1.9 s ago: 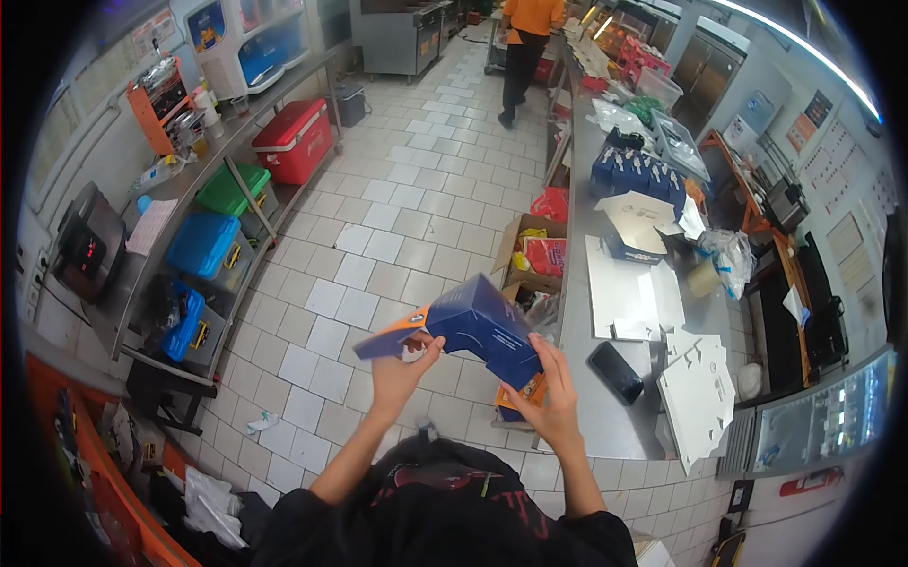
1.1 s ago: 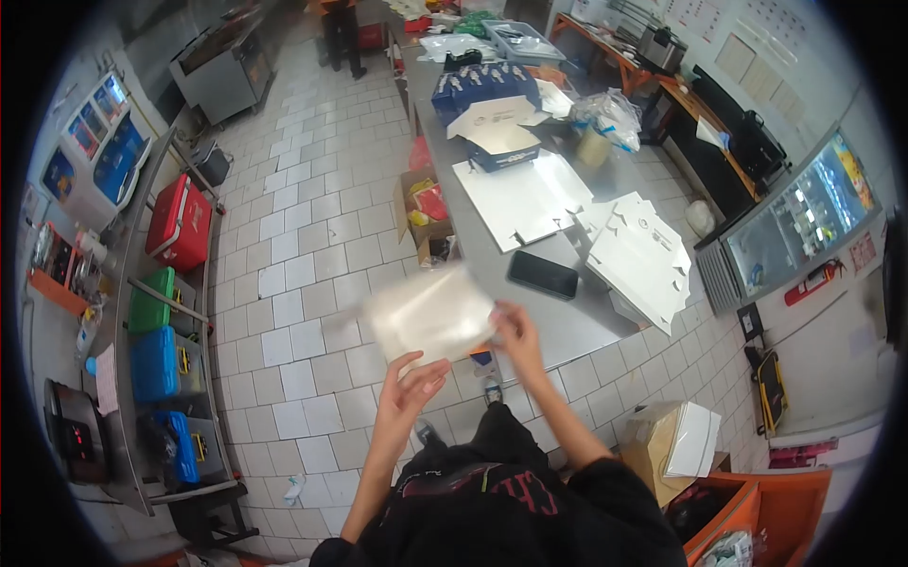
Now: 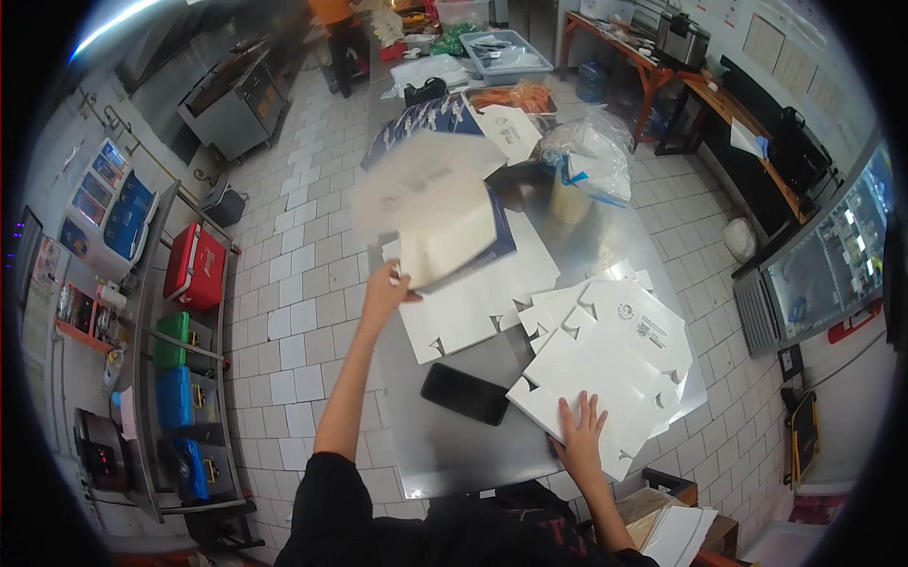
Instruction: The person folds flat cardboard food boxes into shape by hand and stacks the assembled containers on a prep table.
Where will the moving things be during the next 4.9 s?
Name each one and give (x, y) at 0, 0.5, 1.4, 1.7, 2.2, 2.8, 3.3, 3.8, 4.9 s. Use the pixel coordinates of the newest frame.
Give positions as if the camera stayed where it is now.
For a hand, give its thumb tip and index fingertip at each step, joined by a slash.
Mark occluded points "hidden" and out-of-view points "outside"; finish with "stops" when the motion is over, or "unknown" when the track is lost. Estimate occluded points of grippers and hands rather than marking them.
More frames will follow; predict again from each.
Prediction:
blue and orange cardboard food box: (437, 215) (429, 191) (424, 182) stops
blue and orange cardboard food box: (603, 369) (603, 369) (639, 357) (439, 406) (397, 385) (400, 380) (392, 388) (352, 393) (322, 394)
left hand: (402, 274)/(400, 263) (406, 228)/(396, 227) (465, 426)/(482, 422) (401, 434)/(448, 416) (351, 462)/(396, 423) (371, 454)/(378, 424) (400, 461)/(385, 440) (353, 458)/(344, 445) (355, 462)/(344, 452)
right hand: (555, 440)/(564, 400) (562, 443)/(566, 401) (642, 415)/(643, 407) (518, 501)/(475, 498) (476, 495)/(398, 501) (452, 497)/(399, 498) (414, 504)/(393, 480) (444, 520)/(425, 514) (429, 481)/(435, 483)

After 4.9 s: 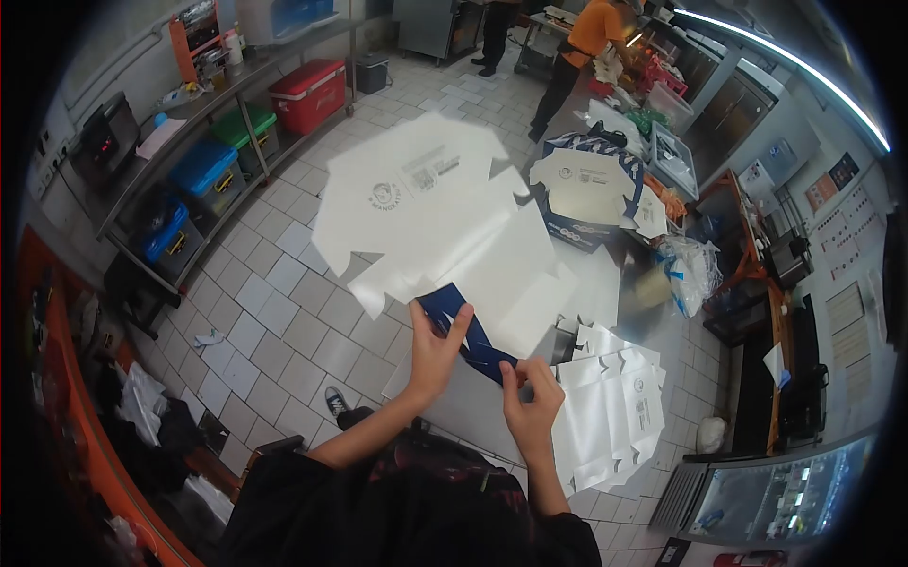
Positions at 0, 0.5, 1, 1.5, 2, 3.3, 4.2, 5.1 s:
blue and orange cardboard food box: (440, 248) (478, 228) (462, 218) (519, 252) (552, 285) (569, 291) (590, 334) (516, 255)
left hand: (468, 307)/(447, 298) (482, 334)/(451, 309) (452, 314)/(426, 294) (492, 350)/(474, 281) (481, 337)/(490, 258) (513, 357)/(526, 278) (532, 380)/(560, 297) (375, 252)/(414, 240)
right hand: (505, 368)/(512, 371) (475, 364)/(485, 361) (456, 349)/(464, 347) (493, 329)/(483, 324) (507, 335)/(513, 335) (530, 326)/(534, 311) (571, 342)/(555, 305) (576, 328)/(571, 309)

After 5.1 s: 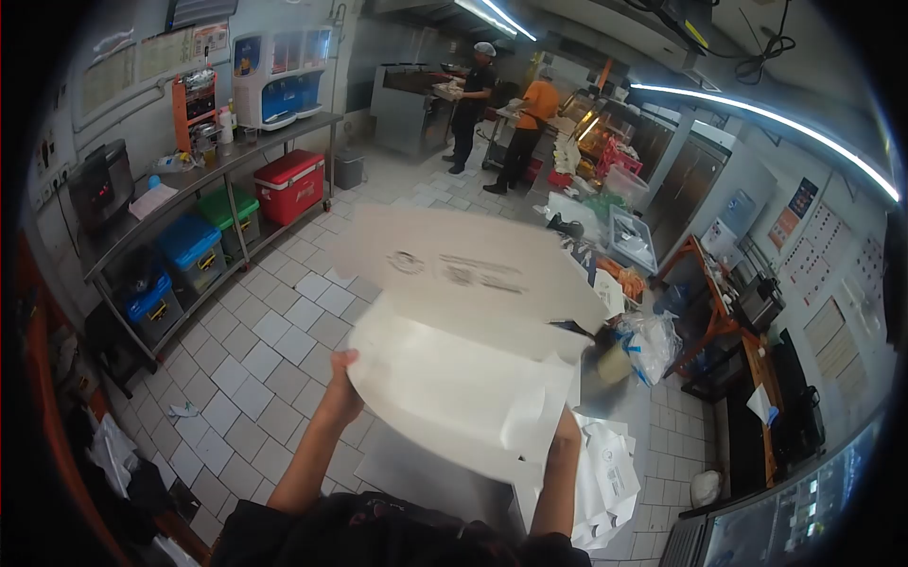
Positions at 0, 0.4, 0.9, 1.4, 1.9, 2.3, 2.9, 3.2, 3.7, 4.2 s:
blue and orange cardboard food box: (465, 347) (452, 371) (433, 387) (420, 383) (454, 390) (441, 384) (435, 383) (441, 382) (445, 376) (446, 364)
left hand: (345, 345)/(379, 336) (364, 384)/(372, 347) (369, 386)/(358, 332) (448, 420)/(444, 401) (425, 359)/(438, 361) (427, 359)/(442, 357) (425, 374)/(428, 358) (426, 375)/(435, 363) (436, 385)/(433, 362) (439, 384)/(429, 365)
right hand: (525, 406)/(521, 391) (501, 449)/(493, 408) (499, 413)/(495, 383) (450, 417)/(485, 387) (429, 459)/(453, 397) (452, 460)/(458, 450) (444, 435)/(444, 406) (444, 432)/(474, 387) (476, 425)/(510, 382) (468, 429)/(502, 387)

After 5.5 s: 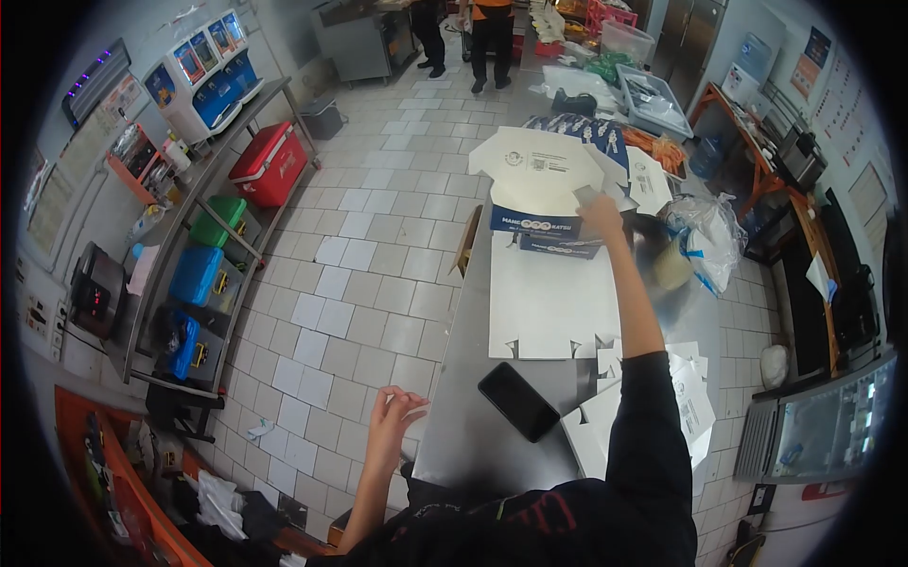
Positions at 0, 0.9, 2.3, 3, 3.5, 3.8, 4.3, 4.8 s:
blue and orange cardboard food box: (543, 184) (567, 173) stops
blue and orange cardboard food box: (603, 425) (603, 425) (523, 433) (508, 424) (440, 391) (425, 406) (626, 388) (694, 515)
left hand: (405, 397)/(404, 394) (431, 419)/(432, 417) (492, 461)/(506, 418) (499, 462)/(492, 426) (457, 429)/(441, 405) (426, 428)/(415, 407) (550, 472)/(512, 414) (568, 540)/(629, 518)
right hand: (582, 210)/(590, 208) (574, 482)/(605, 443) (542, 517)/(511, 512) (483, 502)/(486, 483) (486, 526)/(492, 511) (488, 508)/(484, 503) (558, 517)/(567, 519) (681, 550)/(669, 531)

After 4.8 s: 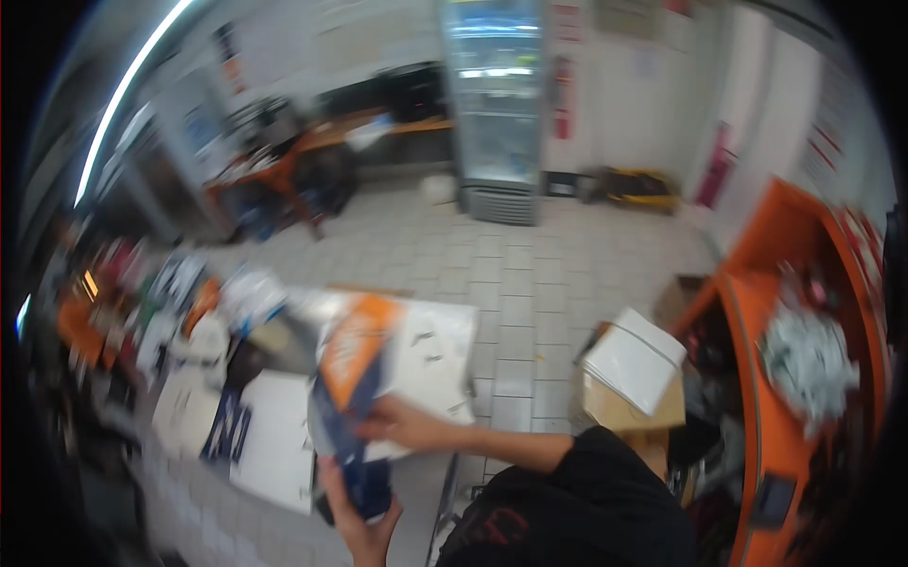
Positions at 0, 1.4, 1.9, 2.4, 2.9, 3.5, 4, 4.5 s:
blue and orange cardboard food box: (352, 397) (281, 528) (293, 534) (248, 529) (264, 553) (273, 566) outside outside
left hand: (395, 500)/(333, 467) outside outside (256, 560)/(253, 552) (266, 566)/(264, 555) (264, 566)/(264, 558) outside/(272, 557) outside/(271, 561)
right hand: (351, 427)/(350, 430) (322, 471)/(313, 466) (317, 529)/(302, 506) outside/(285, 563) outside/(284, 566) (307, 552)/(272, 556) (316, 556)/(287, 562) (318, 559)/outside

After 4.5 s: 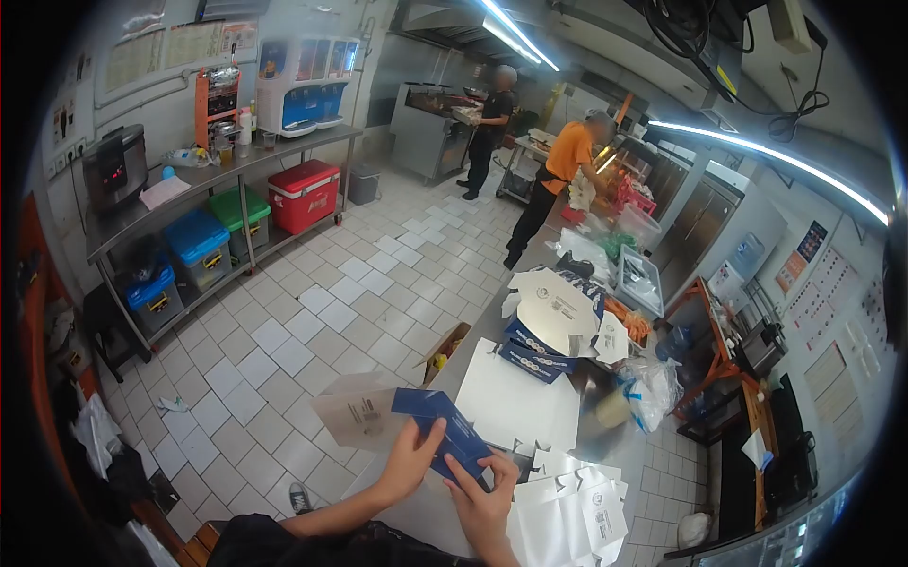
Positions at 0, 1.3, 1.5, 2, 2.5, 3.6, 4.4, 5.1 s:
blue and orange cardboard food box: (423, 425) (467, 403) (463, 403) (463, 415) (434, 433) (556, 308) (556, 308) hidden
blue and orange cardboard food box: (570, 517) (570, 517) (570, 517) (570, 517) (570, 517) (570, 517) (535, 515) outside
left hand: (440, 422)/(442, 419) (426, 399)/(435, 388) (455, 435)/(443, 422) (461, 439)/(451, 442) (470, 435)/(465, 427) (413, 437)/(411, 425) (498, 495)/(505, 504) outside
right hand: (447, 483)/(449, 461) (492, 472)/(512, 443) (498, 467)/(535, 439) (488, 476)/(528, 449) (469, 461)/(490, 440) (486, 551)/(525, 522) outside/(512, 560) outside

